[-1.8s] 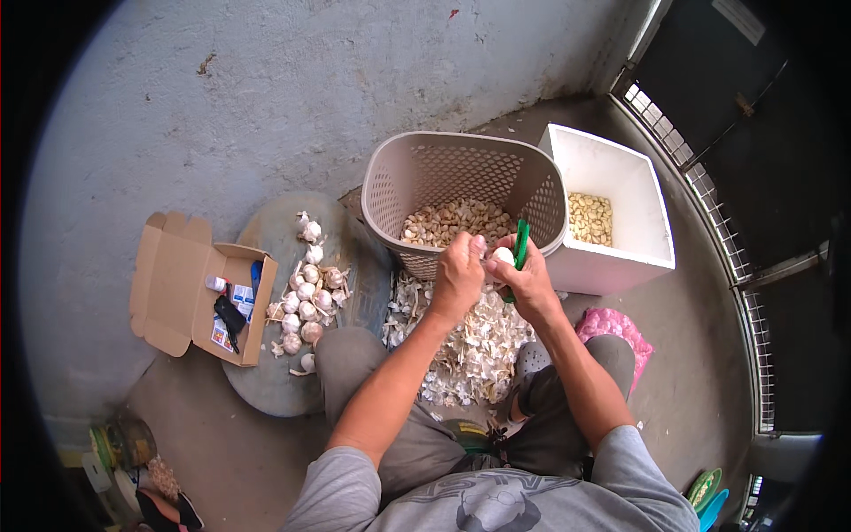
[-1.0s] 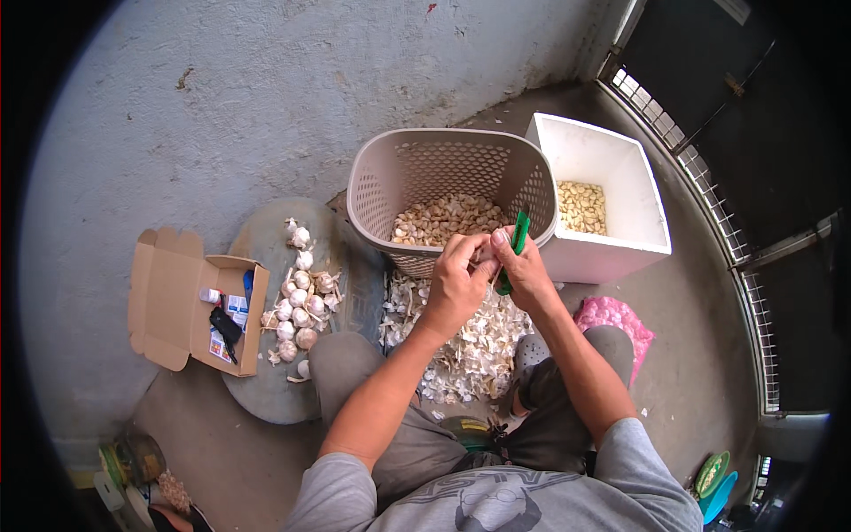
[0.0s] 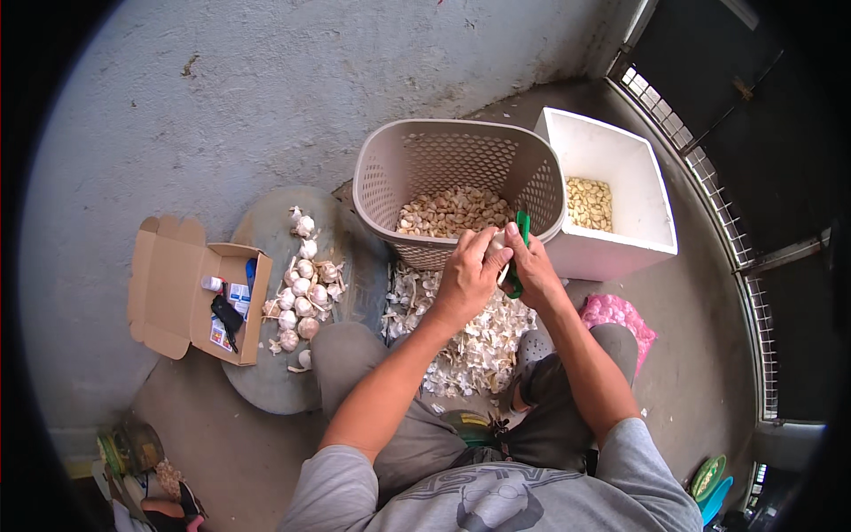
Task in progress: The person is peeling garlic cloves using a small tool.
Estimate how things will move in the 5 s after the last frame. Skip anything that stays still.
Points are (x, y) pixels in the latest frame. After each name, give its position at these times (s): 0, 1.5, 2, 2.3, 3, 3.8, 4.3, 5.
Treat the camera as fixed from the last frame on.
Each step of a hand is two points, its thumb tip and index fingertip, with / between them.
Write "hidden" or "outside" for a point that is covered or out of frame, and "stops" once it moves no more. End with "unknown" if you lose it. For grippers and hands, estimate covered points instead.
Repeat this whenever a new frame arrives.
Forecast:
left hand: (510, 249)/(493, 231) (475, 235)/(479, 244) (481, 240)/(490, 246) (485, 233)/(488, 240) (476, 229)/(471, 235) (476, 228)/(478, 230) (488, 224)/(493, 224) (481, 227)/(488, 235)
right hand: (511, 221)/(496, 237) (492, 232)/(498, 226) (499, 237)/(496, 240) (502, 232)/(498, 235) (495, 247)/(494, 233) (488, 254)/(493, 229) (511, 235)/(505, 227) (500, 225)/(493, 231)

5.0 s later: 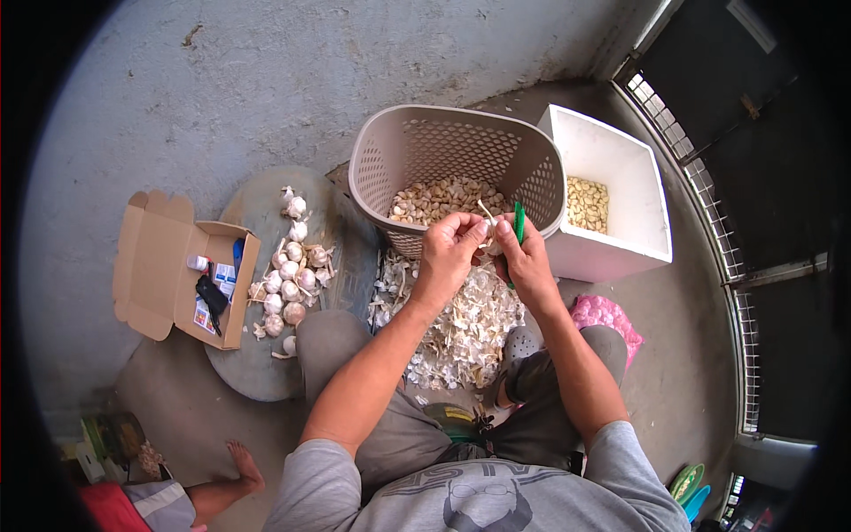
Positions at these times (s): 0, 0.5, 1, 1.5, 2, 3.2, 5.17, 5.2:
green utility knife: (519, 231) (524, 233) (515, 234) (508, 233) (516, 233) (513, 251) (520, 241) (518, 241)
white garlic bulb: (491, 235) (492, 235) (486, 234) (476, 235) (486, 238) (482, 252) (490, 233) (490, 234)
left hand: (481, 220)/(488, 229) (477, 215)/(488, 226) (479, 218)/(486, 228) (460, 213)/(474, 225) (468, 223)/(483, 232) (461, 218)/(474, 231) (479, 218)/(485, 231) (481, 218)/(486, 233)
right hand: (502, 219)/(493, 225) (501, 225)/(498, 226) (501, 220)/(492, 225) (482, 227)/(483, 236) (491, 228)/(497, 231) (489, 245)/(486, 240) (503, 222)/(496, 228) (505, 220)/(497, 226)

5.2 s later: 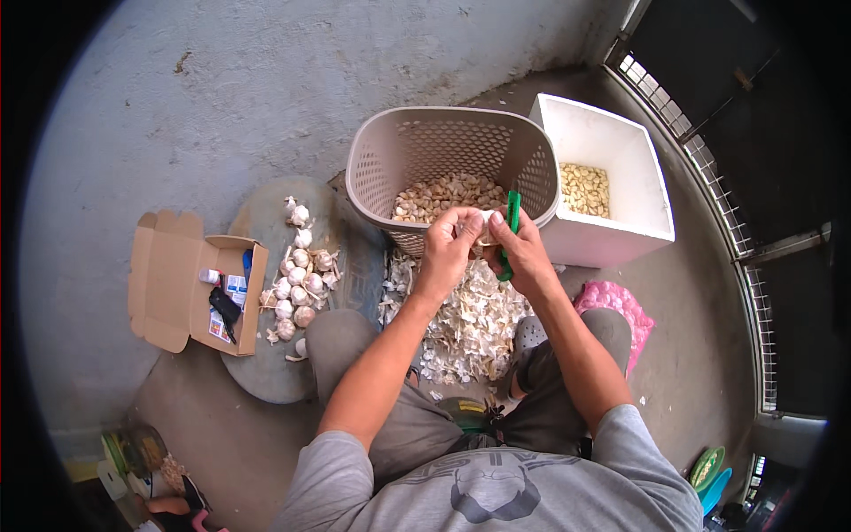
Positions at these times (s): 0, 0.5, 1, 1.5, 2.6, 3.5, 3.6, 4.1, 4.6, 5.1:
green utility knife: (512, 230) (509, 228) (503, 234) (514, 230) (486, 232) (513, 223) (518, 218) (496, 223) (501, 227) (514, 227)
white garlic bulb: (484, 226) (481, 232) (472, 237) (482, 225) (465, 255) (476, 230) (481, 221) (475, 243) (465, 242) (467, 244)
left hand: (474, 211)/(481, 225) (464, 209)/(473, 225) (456, 214)/(469, 219) (463, 209)/(470, 203) (464, 215)/(474, 227) (461, 211)/(467, 218) (468, 212)/(471, 218) (473, 207)/(481, 232) (450, 204)/(466, 225) (468, 211)/(475, 217)
right hand: (497, 211)/(491, 218) (485, 220)/(486, 216) (476, 236)/(477, 225) (497, 215)/(498, 215) (463, 243)/(481, 235) (490, 222)/(493, 222) (493, 215)/(496, 216) (476, 230)/(486, 229) (477, 245)/(478, 235) (489, 229)/(489, 222)

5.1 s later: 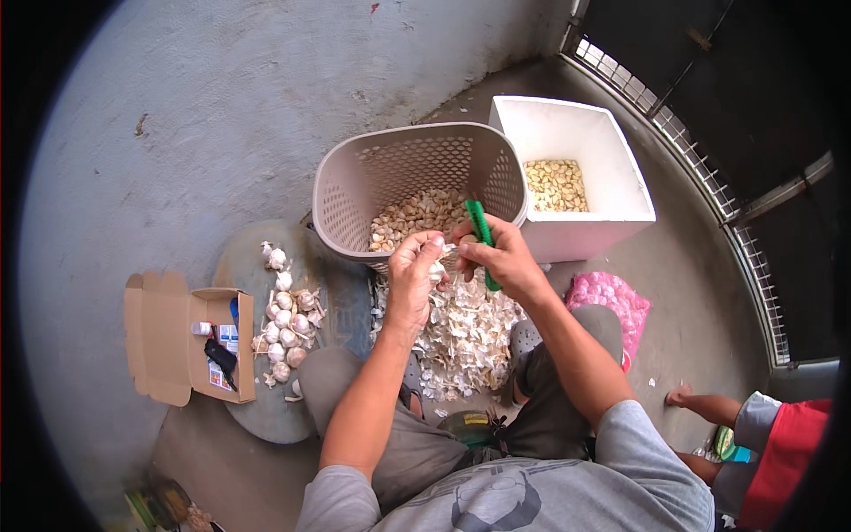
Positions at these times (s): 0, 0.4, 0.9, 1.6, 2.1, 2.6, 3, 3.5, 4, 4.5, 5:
green utility knife: (484, 241) (495, 229) (503, 214) (460, 239) (464, 232) (461, 237) (469, 244) (474, 244) (466, 236) (455, 231) (472, 245)
white garlic bulb: (439, 266) (455, 273) (444, 275) (448, 277) (447, 272) (445, 277) (450, 262) (453, 255) (443, 258) (442, 265) (429, 264)
left hand: (433, 233)/(444, 238) (461, 252)/(469, 255) (435, 231)/(461, 250) (423, 228)/(451, 242) (430, 233)/(445, 244) (430, 235)/(443, 245) (442, 235)/(453, 250) (461, 243)/(460, 241) (428, 232)/(442, 239) (430, 233)/(437, 245) (411, 227)/(429, 234)
right hand: (458, 248)/(458, 240) (470, 232)/(470, 227) (476, 209)/(483, 220) (441, 255)/(444, 243) (441, 241)/(459, 239) (435, 253)/(450, 253) (442, 253)/(461, 249) (461, 228)/(462, 242) (450, 222)/(448, 240) (440, 230)/(441, 242) (462, 243)/(459, 229)

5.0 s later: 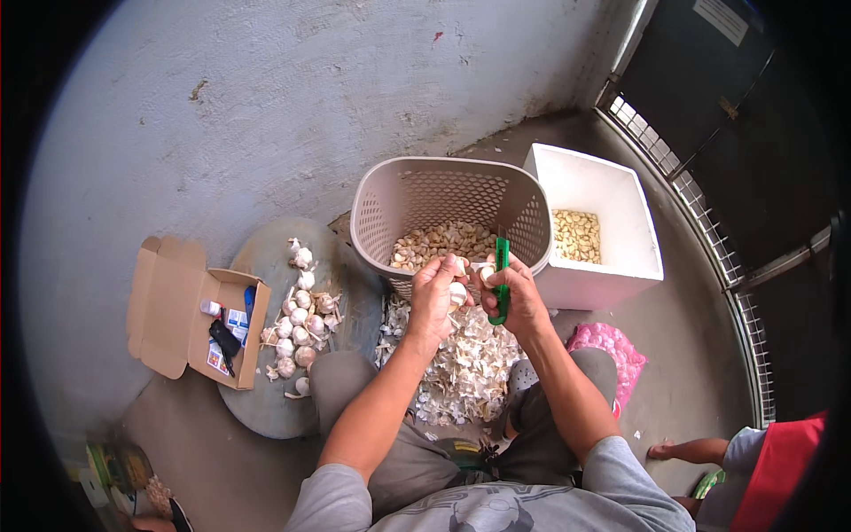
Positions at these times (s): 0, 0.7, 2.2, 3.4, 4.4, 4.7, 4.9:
green utility knife: (501, 278) (514, 266) (503, 276) (496, 282) (496, 280) (515, 275) (514, 273)
white garlic bulb: (457, 289) (470, 299) (474, 275) (477, 269) (470, 272) (476, 264) (483, 282)
left hand: (448, 252)/(462, 261) (478, 275)/(484, 269) (472, 262)/(475, 260) (471, 258)/(469, 262) (466, 250)/(466, 266) (462, 238)/(457, 227) (493, 254)/(495, 246)
right hand: (493, 275)/(492, 261) (493, 257)/(498, 262) (485, 260)/(480, 257) (475, 269)/(478, 271) (470, 272)/(477, 270) (493, 261)/(494, 258) (496, 256)/(495, 253)

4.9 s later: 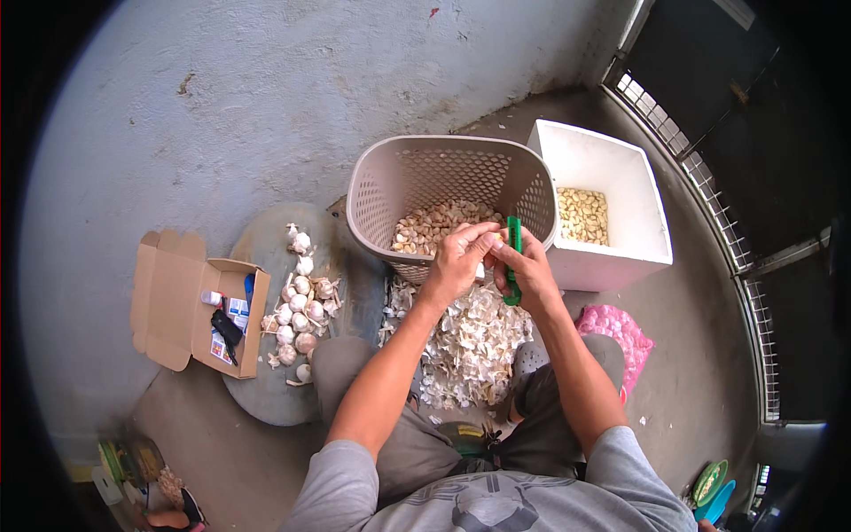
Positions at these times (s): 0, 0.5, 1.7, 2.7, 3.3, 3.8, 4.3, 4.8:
green utility knife: (515, 257) (505, 263) (520, 252) (510, 253) (513, 253) (511, 259) (521, 244) (487, 254)
white garlic bulb: (483, 266) (488, 259) (456, 249) (470, 268) (473, 272) (479, 280) (465, 270) hidden
left hand: (493, 237)/(495, 228) (484, 238)/(484, 242) (460, 217)/(461, 222) (476, 233)/(480, 236) (482, 238)/(485, 239) (488, 247)/(488, 247) (468, 228)/(462, 218) (497, 256)/(500, 258)
right hand: (495, 240)/(495, 236) (498, 235)/(491, 248) (503, 241)/(507, 248) (489, 236)/(492, 242) (490, 236)/(493, 237) (494, 245)/(490, 251) (504, 224)/(507, 219) (505, 265)/(518, 220)

